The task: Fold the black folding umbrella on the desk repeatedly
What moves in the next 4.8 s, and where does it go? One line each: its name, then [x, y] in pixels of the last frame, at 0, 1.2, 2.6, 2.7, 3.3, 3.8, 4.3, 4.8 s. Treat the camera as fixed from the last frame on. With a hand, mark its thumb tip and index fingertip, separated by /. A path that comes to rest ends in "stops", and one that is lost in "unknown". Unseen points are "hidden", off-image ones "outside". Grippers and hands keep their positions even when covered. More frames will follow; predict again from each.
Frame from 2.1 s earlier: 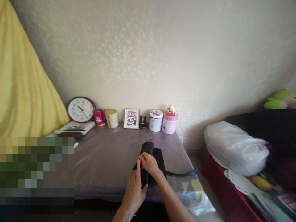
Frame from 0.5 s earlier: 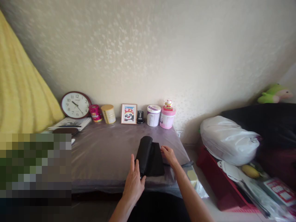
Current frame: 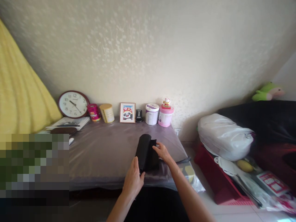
black folding umbrella: [146, 154] [145, 155] [143, 156] [143, 156] [147, 155] [148, 152] [150, 151] [151, 151]
left hand: [141, 170]/[136, 157] [140, 172]/[138, 158] [147, 178]/[147, 182] [150, 181]/[147, 177] [150, 176]/[154, 181] [153, 178]/[146, 167] [154, 178]/[150, 166] [153, 178]/[146, 160]
right hand: [154, 147]/[154, 144] [151, 142]/[151, 140] [141, 143]/[149, 138] [143, 142]/[150, 138] [151, 142]/[150, 142] [149, 143]/[152, 141] [153, 142]/[153, 139] [154, 142]/[151, 141]

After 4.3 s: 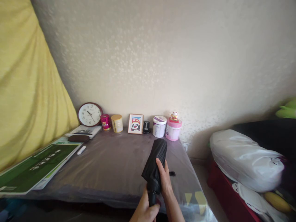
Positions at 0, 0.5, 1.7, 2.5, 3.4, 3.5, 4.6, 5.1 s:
black folding umbrella: [155, 169] [157, 169] [155, 173] [153, 174] [150, 169] [149, 169] stops
left hand: [159, 202]/[155, 186] [158, 203]/[151, 178] [153, 208]/[147, 177] [150, 207]/[145, 176] unknown
right hand: [158, 160]/[159, 156] [160, 160]/[157, 158] [154, 162]/[157, 159] [154, 163]/[153, 161] [151, 165]/[154, 160] [151, 167]/[156, 159] [152, 176]/[151, 175] [145, 168]/[144, 168]

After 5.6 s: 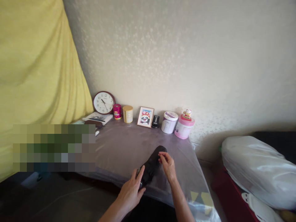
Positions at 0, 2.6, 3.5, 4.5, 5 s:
black folding umbrella: [152, 166] [168, 170] [166, 161] [172, 170] [172, 172]
left hand: [141, 187]/[144, 166] [148, 185]/[148, 174] [157, 183]/[159, 172] [157, 185]/[159, 166] [152, 191]/[160, 167]

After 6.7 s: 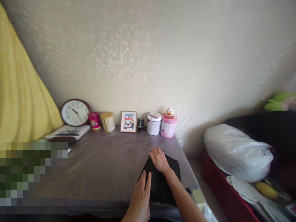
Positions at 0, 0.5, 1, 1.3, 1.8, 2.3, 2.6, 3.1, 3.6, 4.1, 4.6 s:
left hand: [143, 205]/[149, 175] [142, 207]/[149, 174] [143, 203]/[148, 173] [143, 204]/[148, 173] [143, 206]/[147, 173] [142, 199]/[144, 172] [144, 197]/[151, 173] [143, 196]/[152, 177] [143, 198]/[148, 174] stops
right hand: [151, 153]/[149, 154] [150, 159]/[146, 161] unknown

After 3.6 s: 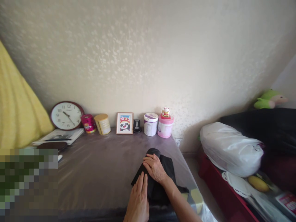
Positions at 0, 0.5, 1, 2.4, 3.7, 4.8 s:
left hand: [142, 201]/[146, 176] [141, 202]/[145, 176] [143, 203]/[145, 175] [141, 195]/[136, 179] [143, 194]/[145, 175] [143, 200]/[144, 173]
right hand: [145, 163]/[141, 164] [155, 150]/[153, 147] [173, 168]/[172, 169] [145, 162]/[145, 158] [150, 152]/[147, 150] [172, 164]/[170, 164]

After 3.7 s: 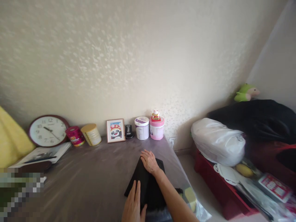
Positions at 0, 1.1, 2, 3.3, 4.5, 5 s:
left hand: [139, 203]/[139, 183] [139, 209]/[138, 181] [137, 212]/[136, 182] [140, 208]/[144, 185] [131, 212]/[132, 183] [132, 211]/[132, 183]
right hand: [142, 158]/[139, 156] [165, 166]/[163, 166] [157, 158]/[157, 165] [136, 167]/[132, 167] [160, 171]/[155, 164] [163, 165]/[161, 166]

